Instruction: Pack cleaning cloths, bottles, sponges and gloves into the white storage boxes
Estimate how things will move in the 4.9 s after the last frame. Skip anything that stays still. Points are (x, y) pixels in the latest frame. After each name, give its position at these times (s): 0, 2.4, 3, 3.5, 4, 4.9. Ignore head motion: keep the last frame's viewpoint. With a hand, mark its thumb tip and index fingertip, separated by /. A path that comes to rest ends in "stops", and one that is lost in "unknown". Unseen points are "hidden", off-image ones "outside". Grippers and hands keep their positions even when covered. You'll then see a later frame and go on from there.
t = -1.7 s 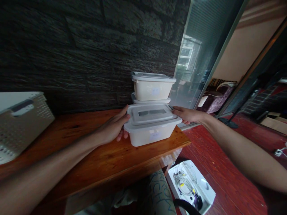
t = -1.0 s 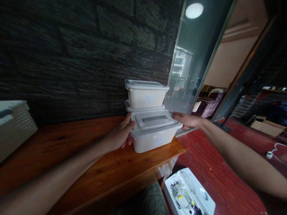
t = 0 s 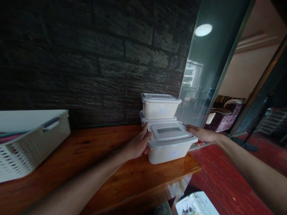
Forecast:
white storage box with grey latches: (161, 109) (83, 123) (92, 140) (92, 144) (96, 142) (95, 143)
grey box lid with handle: (161, 97) (85, 96) (95, 120) (95, 125) (98, 124) (97, 125)
right hand: (186, 129)/(184, 132) (116, 102)/(120, 100) (122, 122)/(125, 116) (127, 125)/(125, 119) (128, 123)/(123, 118) (129, 123)/(124, 120)

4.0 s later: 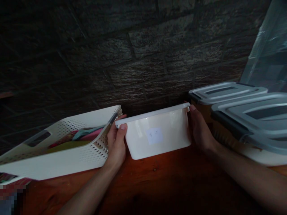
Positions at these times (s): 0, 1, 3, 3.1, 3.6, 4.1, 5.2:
white storage box with grey latches: (157, 133) (157, 135) (157, 146) (157, 147) (155, 185) (156, 193) (157, 173)
grey box lid with handle: (153, 113) (154, 113) (156, 123) (156, 124) (154, 141) (153, 141) (256, 78)
left hand: (123, 124)/(126, 119) (124, 125)/(125, 117) (127, 127)/(130, 130) unknown
right hand: (191, 106)/(178, 100) (193, 106)/(181, 103) (183, 112)/(183, 109) (183, 113)/(183, 110) (200, 129)/(193, 132) (209, 137)/(194, 126) unknown

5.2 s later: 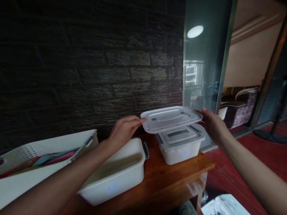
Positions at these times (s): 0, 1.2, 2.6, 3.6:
grey box lid with handle: (171, 118) (181, 133) stops
left hand: (142, 124)/(148, 120) (134, 129)/(137, 127) unknown
right hand: (202, 108)/(195, 112) (206, 119)/(204, 113) (114, 144)/(116, 136) (94, 144)/(99, 143)

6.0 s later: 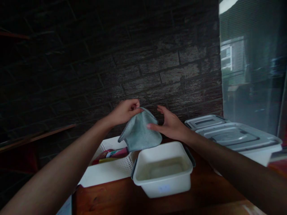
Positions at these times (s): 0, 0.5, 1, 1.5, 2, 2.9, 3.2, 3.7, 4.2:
light teal cleaning cloth: (140, 131) (159, 140) (153, 127) (147, 129) (147, 133) (147, 129) (148, 133) (150, 134) (153, 134)
left hand: (143, 111)/(138, 112) (135, 122)/(134, 125) (125, 115)/(127, 120) (119, 117)/(121, 120) (116, 117)/(119, 124) (115, 117)/(120, 120) (115, 118)/(119, 121) (115, 118)/(118, 127) (118, 119)/(121, 122)
right hand: (149, 125)/(155, 108) (167, 99)/(167, 106) (177, 97)/(175, 103) (171, 99)/(171, 108) (170, 99)/(174, 111) (172, 98)/(178, 110) (167, 101)/(170, 109) (173, 99)/(175, 109) (173, 104)/(175, 108)

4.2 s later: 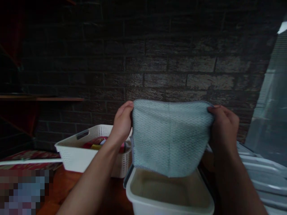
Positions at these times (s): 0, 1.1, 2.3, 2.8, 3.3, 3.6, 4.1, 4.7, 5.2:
light teal cleaning cloth: (170, 137) (169, 128) (164, 129) (167, 126) (176, 133) (173, 135) (175, 133) (167, 129) (162, 127)
left hand: (133, 105)/(135, 110) (137, 102)/(138, 106) (136, 104)/(137, 106) (138, 105)/(137, 109) (141, 107)/(140, 111) (138, 106)/(138, 111) (140, 105)/(140, 109) (138, 103)/(138, 106) (136, 107)/(135, 106)
right hand: (208, 108)/(210, 114) (216, 103)/(209, 109) (208, 104)/(201, 110) (210, 103)/(209, 118) (215, 106)/(209, 111) (214, 107)/(210, 114) (217, 107)/(215, 117) (212, 102)/(209, 116) (206, 101)/(202, 113)

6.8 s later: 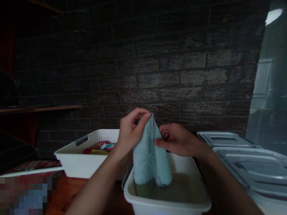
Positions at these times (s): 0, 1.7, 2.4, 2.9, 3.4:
light teal cleaning cloth: (150, 152) (189, 126) (169, 128) (164, 121) (162, 129)
left hand: (150, 115)/(150, 114) (169, 155)/(167, 160) (135, 111)/(140, 111) (146, 119)/(146, 108) (140, 112)/(137, 105)
right hand: (155, 144)/(159, 145) (183, 109)/(180, 107) (188, 108)/(184, 99) (187, 103)/(190, 97) (188, 111)/(188, 102)

